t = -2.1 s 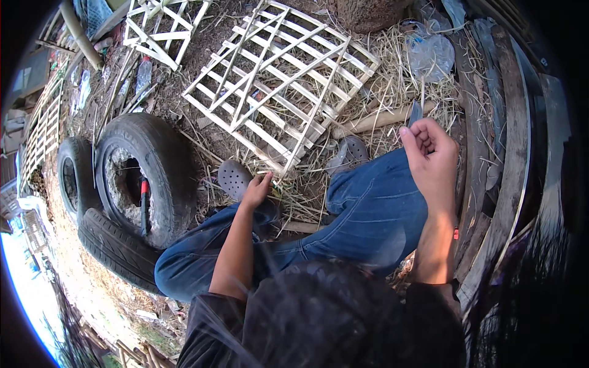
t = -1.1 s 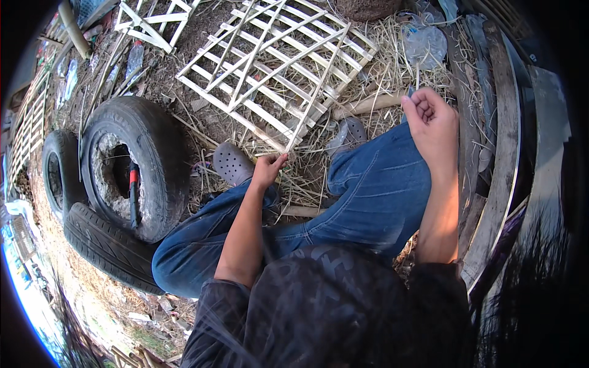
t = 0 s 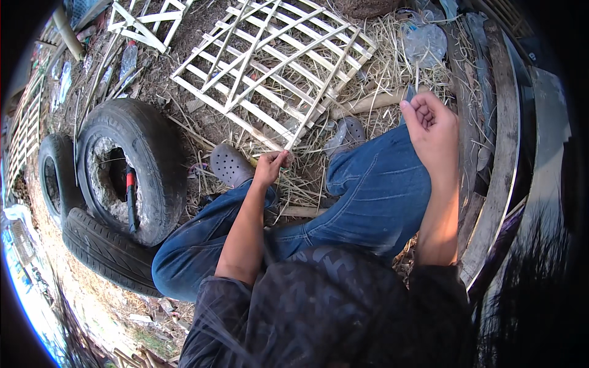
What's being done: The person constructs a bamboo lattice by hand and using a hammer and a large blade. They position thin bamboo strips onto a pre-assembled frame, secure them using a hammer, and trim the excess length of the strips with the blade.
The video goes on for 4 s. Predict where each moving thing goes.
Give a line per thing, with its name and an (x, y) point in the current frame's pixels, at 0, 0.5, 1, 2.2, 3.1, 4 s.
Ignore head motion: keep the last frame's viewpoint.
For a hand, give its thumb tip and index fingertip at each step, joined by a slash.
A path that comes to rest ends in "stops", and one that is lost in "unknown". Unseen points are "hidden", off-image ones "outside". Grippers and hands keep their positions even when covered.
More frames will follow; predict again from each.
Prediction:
thin bamboo strip: (324, 88) (321, 84) (320, 83) (331, 74) (323, 76) (331, 75)
right hand: (405, 104)/(413, 111) (402, 105)/(410, 111) (401, 105)/(409, 112) (395, 109)/(405, 113) stops

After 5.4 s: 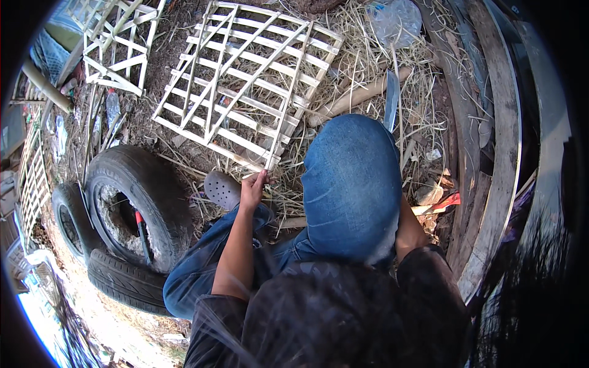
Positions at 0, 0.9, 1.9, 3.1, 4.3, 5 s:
hammer with pale handle: (420, 210) (420, 210) (420, 210) (420, 210) (420, 210) (444, 200)
right hand: (363, 151)/(365, 150) (357, 156)/(360, 156) (356, 158)/(360, 157) (362, 165)/(365, 164) (395, 173)/(407, 172) (406, 171)/(409, 177)

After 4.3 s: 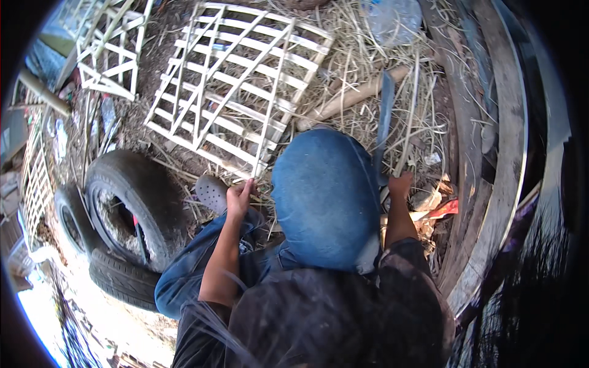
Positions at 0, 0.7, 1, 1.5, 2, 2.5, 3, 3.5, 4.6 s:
hammer with pale handle: (417, 215) (440, 213) (458, 211) (523, 200) (519, 220) (282, 181) (280, 170) (277, 171) (282, 169)
left hand: (250, 180)/(255, 190) (255, 181)/(260, 192) (260, 175)/(262, 184) (263, 173)/(266, 184) (261, 173)/(264, 183) (260, 172)/(264, 185) (260, 171)/(264, 183) stops
right hand: (393, 175)/(406, 174) (405, 174)/(408, 179) (425, 183)/(422, 181) (523, 163)/(514, 179) (539, 152)/(530, 183) (318, 196)/(330, 192) (311, 174)/(321, 173) (307, 174)/(317, 173) (307, 177)/(315, 175)

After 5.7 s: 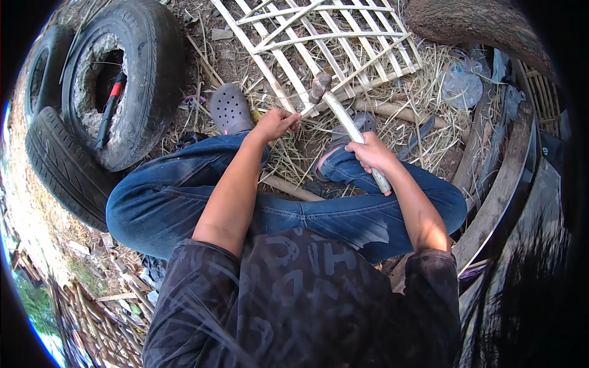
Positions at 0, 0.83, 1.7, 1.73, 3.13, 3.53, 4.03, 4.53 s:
thin bamboo strip: (358, 72) (363, 80) (363, 79) (363, 82) stops

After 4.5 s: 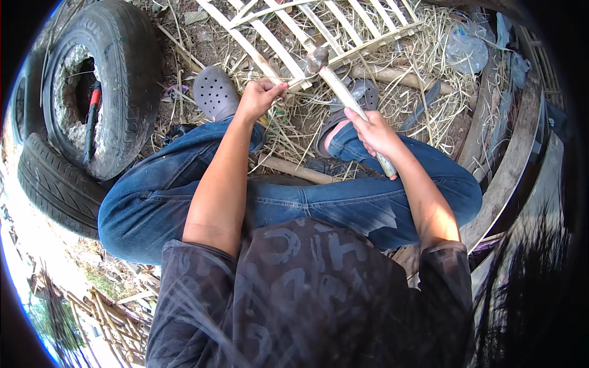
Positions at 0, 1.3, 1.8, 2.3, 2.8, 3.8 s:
right hand: (348, 110)/(354, 133) (344, 100)/(356, 124) (342, 92)/(355, 116) (337, 92)/(347, 114) (338, 97)/(344, 118) (339, 102)/(343, 122)

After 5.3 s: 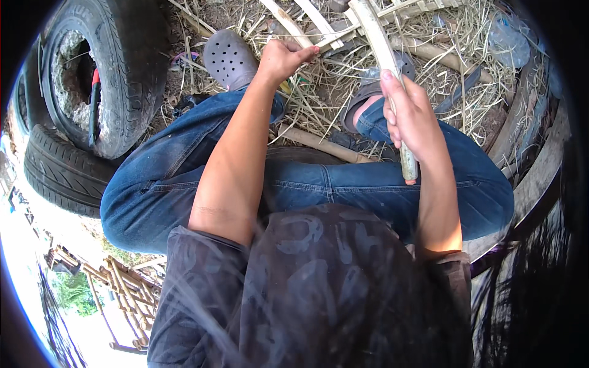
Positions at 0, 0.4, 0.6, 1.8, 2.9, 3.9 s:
thin bamboo strip: (387, 12) (399, 8) (391, 13) outside outside outside
hammer with pale handle: (390, 72) (419, 79) (417, 71) (412, 59) (553, 136) (554, 121)
left hand: (317, 53)/(306, 61) (320, 47)/(293, 57) (315, 53)/(290, 64) (318, 73)/(294, 71) outside (412, 17)/outside
right hand: (384, 76)/(377, 97) (417, 76)/(412, 101) (415, 78)/(408, 99) (402, 59)/(396, 79) (544, 168)/(536, 168) (539, 161)/(541, 152)

